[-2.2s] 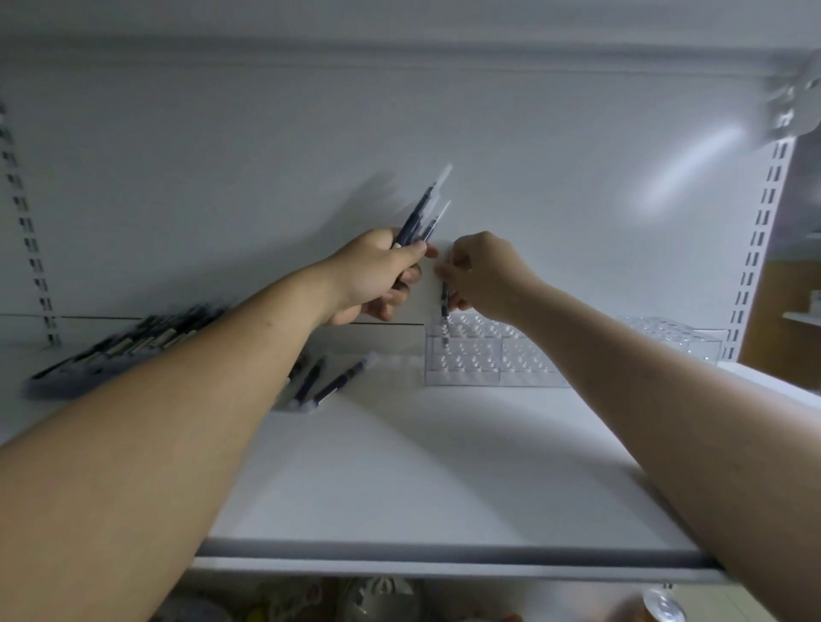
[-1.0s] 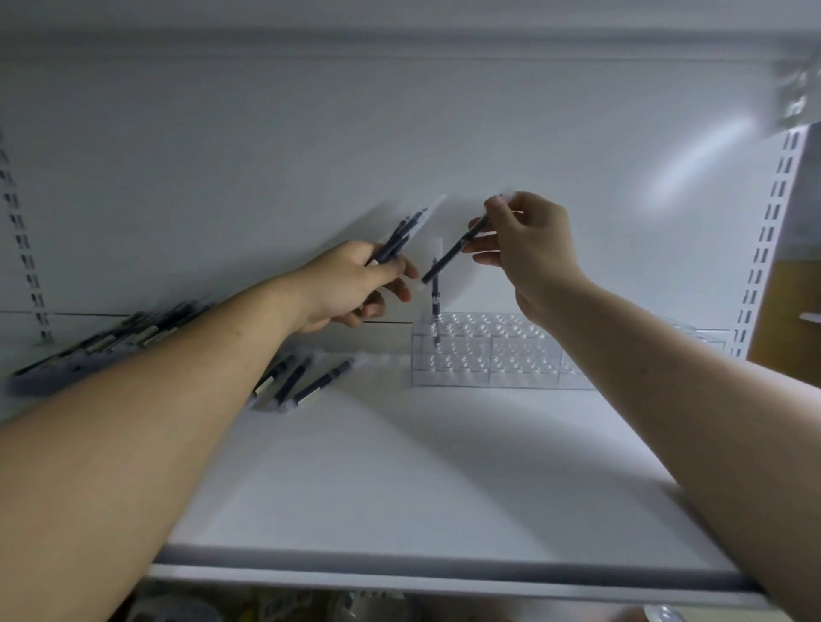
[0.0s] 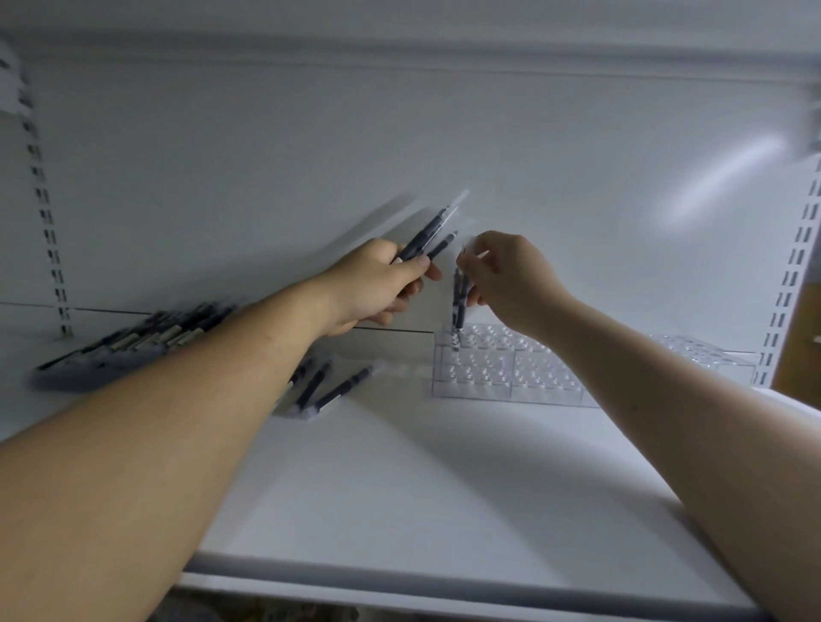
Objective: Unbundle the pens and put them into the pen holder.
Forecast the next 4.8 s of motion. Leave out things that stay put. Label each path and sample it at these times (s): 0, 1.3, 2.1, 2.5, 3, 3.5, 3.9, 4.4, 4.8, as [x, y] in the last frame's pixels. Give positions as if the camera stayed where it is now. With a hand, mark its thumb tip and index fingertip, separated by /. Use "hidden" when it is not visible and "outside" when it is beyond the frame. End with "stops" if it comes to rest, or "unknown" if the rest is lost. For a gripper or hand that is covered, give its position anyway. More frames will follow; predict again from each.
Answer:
black pen with clear cap: [462, 295] [456, 314] hidden hidden hidden hidden hidden hidden hidden
black pen with clear cap: [428, 258] [496, 256] [458, 305] [457, 321] stops
black pen with clear cap: hidden hidden hidden [440, 243] [471, 242] [496, 271] [491, 273] [473, 303] [475, 306]
black pen with clear cap: [421, 240] [420, 246] [419, 238] [421, 238] [431, 247] [428, 251] [433, 249] [436, 236] [446, 243]
left hand: [421, 257]/[431, 280] [420, 260]/[431, 284] [420, 250]/[432, 270] [426, 252]/[436, 276] [436, 257]/[445, 281] [426, 259]/[433, 275] [419, 244]/[433, 272] [418, 240]/[433, 256] [434, 253]/[440, 257]
right hand: [465, 258]/[462, 272] [520, 212]/[510, 227] [458, 267]/[456, 278] [470, 240]/[470, 248] [507, 218]/[490, 232] [512, 234]/[516, 236] [501, 240]/[505, 238] [473, 274]/[483, 275] [482, 266]/[489, 277]

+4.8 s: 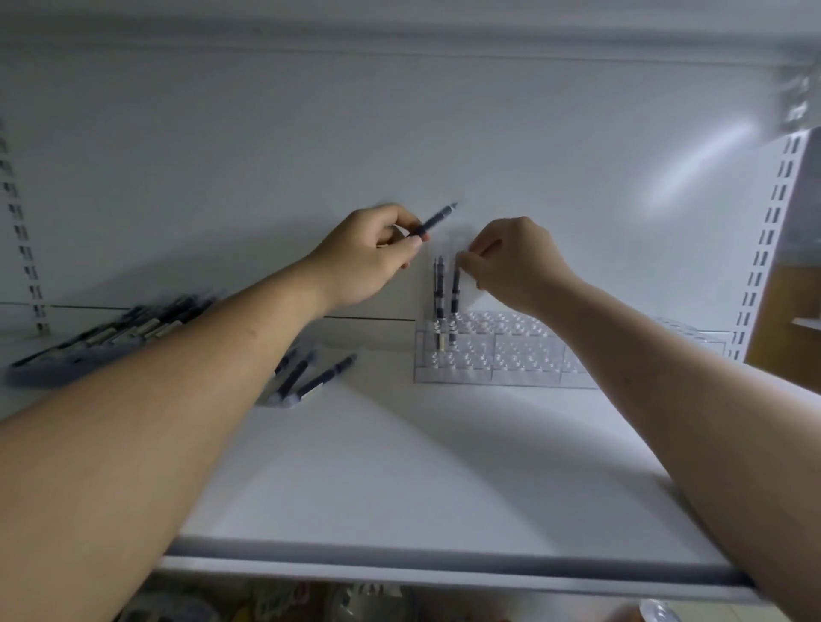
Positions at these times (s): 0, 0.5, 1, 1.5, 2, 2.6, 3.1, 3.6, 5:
black pen with clear cap: [422, 228] [436, 228] [483, 234] [466, 260] [455, 296] stops
black pen with clear cap: hidden hidden hidden hidden hidden hidden hidden [295, 381] [453, 204]
left hand: [413, 240]/[420, 244] [425, 242]/[430, 264] [442, 265]/[433, 234] [439, 265]/[432, 232] [438, 264]/[431, 235] [395, 221]/[381, 218] [333, 357]/[250, 348] [341, 380]/[284, 358] [471, 216]/[472, 239]
right hand: [463, 253]/[469, 263] [455, 221]/[454, 231] [497, 211]/[494, 219] [474, 238]/[476, 245] [462, 277]/[466, 289] [418, 224]/[426, 211] [357, 273]/[360, 271] [383, 273]/[383, 280] [497, 183]/[492, 206]

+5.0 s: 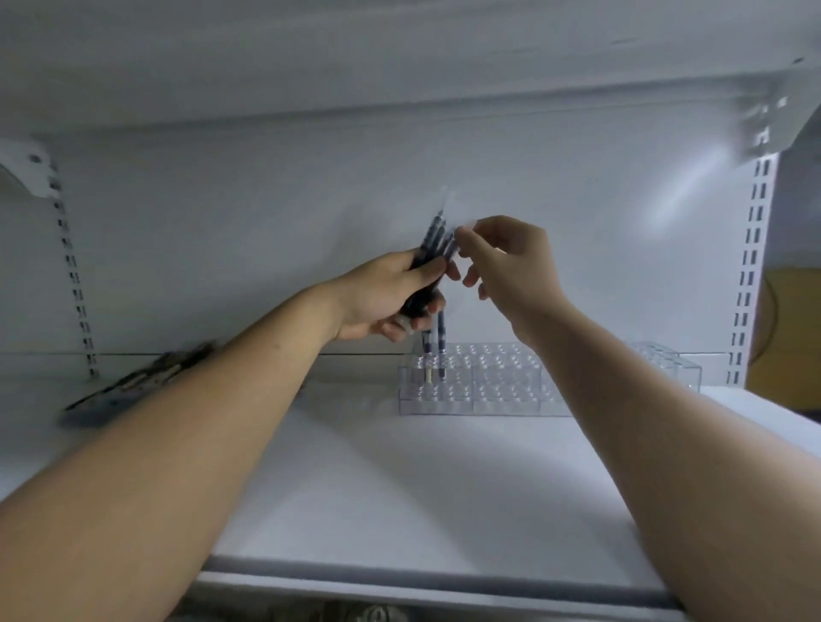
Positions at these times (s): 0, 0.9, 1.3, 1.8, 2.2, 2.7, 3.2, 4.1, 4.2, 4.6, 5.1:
black pen with clear cap: [440, 264] [454, 295] [442, 326] [440, 342] stops
black pen with clear cap: hidden hidden [409, 275] [418, 288] [425, 281] [472, 283] [455, 317] [452, 330] stops
black pen with clear cap: hidden hidden hidden hidden hidden hidden hidden [423, 281] [421, 280] [479, 248] [454, 306]
black pen with clear cap: [427, 251] [395, 268] [396, 269] [404, 276] [408, 272] [411, 280] [411, 280] [414, 274] [413, 272] [409, 267] [417, 277]
left hand: [443, 261]/[448, 281] [411, 282]/[423, 298] [412, 283]/[420, 298] [424, 292]/[433, 311] [426, 288]/[438, 310] [425, 293]/[439, 313] [423, 295]/[435, 314] [422, 283]/[436, 303] [421, 282]/[435, 302] [417, 282]/[434, 297] [412, 274]/[433, 292]
right hand: [463, 232]/[461, 251] [463, 252]/[465, 256] [437, 282]/[442, 287] [452, 270]/[450, 270] [450, 252]/[446, 261] [491, 238]/[490, 245] [466, 284]/[463, 288] [463, 264]/[447, 270] [448, 261]/[441, 274] [500, 217]/[487, 223] [465, 267]/[461, 277]

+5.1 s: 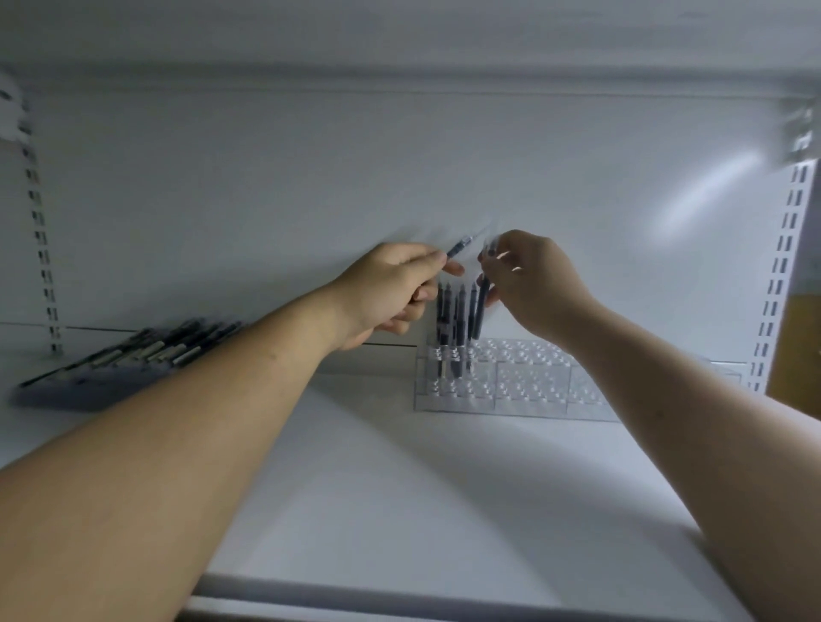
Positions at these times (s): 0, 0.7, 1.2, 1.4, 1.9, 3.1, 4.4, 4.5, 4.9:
black pen with clear cap: [482, 292] [474, 327] [474, 327] [474, 327] [474, 327] hidden hidden hidden hidden
black pen with clear cap: [445, 258] [458, 245] [485, 241] [502, 258] [487, 280] [476, 333] hidden hidden hidden
black pen with clear cap: hidden hidden hidden hidden hidden hidden [229, 358] [236, 358] [264, 304]
left hand: [436, 255]/[456, 277] [438, 262]/[459, 275] [457, 260]/[454, 272] [459, 273]/[452, 248] [461, 284]/[445, 244] [431, 252]/[420, 230] [232, 367]/[205, 362] [226, 357]/[209, 354] [240, 318]/[224, 336]
right hand: [489, 254]/[484, 265] [495, 240]/[493, 244] [498, 229]/[487, 232] [508, 244]/[500, 251] [497, 264]/[487, 269] [453, 249]/[471, 229] [329, 335]/[338, 334] [332, 334]/[341, 338] [342, 329]/[349, 342]

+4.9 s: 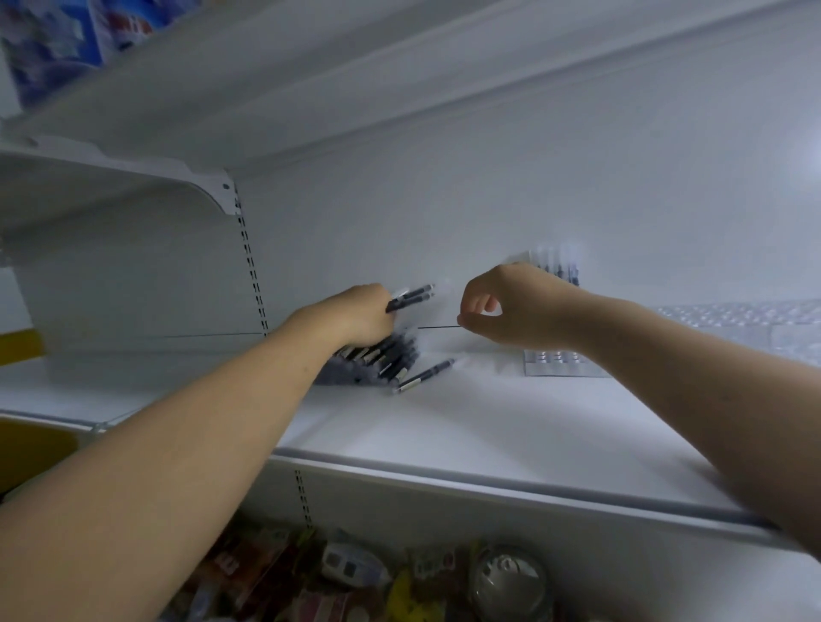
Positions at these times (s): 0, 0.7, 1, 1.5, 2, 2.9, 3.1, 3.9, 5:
black pen with clear cap: hidden [578, 220] [596, 223] [603, 259] [591, 279] [589, 292] [589, 292] [589, 292] hidden
black pen with clear cap: hidden hidden hidden [554, 247] [558, 248] [565, 253] [567, 247] [616, 227] [591, 298]
black pen with clear cap: [399, 303] [560, 200] [537, 220] [525, 246] [533, 245] [541, 249] [538, 245] [537, 254] [545, 253]
left hand: [384, 315]/[375, 329] [591, 226]/[595, 239] [570, 248]/[585, 259] [543, 254]/[561, 269] [545, 257]/[563, 269] [553, 260]/[569, 274] [551, 258]/[568, 271] [546, 262]/[559, 279] [541, 257]/[552, 269]
right hand: [459, 315]/[465, 324] [598, 183]/[591, 197] [638, 187]/[620, 193] [621, 203]/[617, 209] [593, 232]/[590, 241] [591, 247]/[595, 256] [605, 235]/[594, 242] [641, 190]/[629, 198] [592, 264]/[591, 242]

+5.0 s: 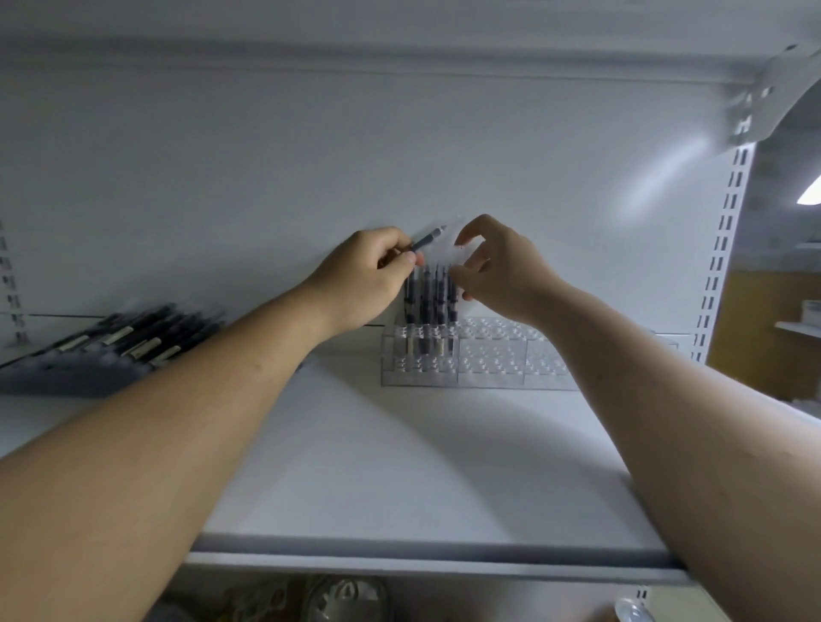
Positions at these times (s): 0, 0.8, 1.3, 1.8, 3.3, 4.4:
black pen with clear cap: [413, 249] [461, 230] [467, 269] [458, 291] hidden hidden
bunch of black pens: hidden hidden hidden hidden [254, 378] [282, 364]
left hand: [408, 253]/[418, 268] [433, 260]/[429, 251] [436, 264]/[424, 224] [436, 267]/[424, 231] [279, 380]/[220, 371] [278, 369]/[252, 380]
right hand: [457, 268]/[457, 245] [488, 203]/[474, 211] [479, 229]/[478, 239] [462, 263]/[461, 237] [334, 290]/[328, 281] [370, 274]/[364, 288]

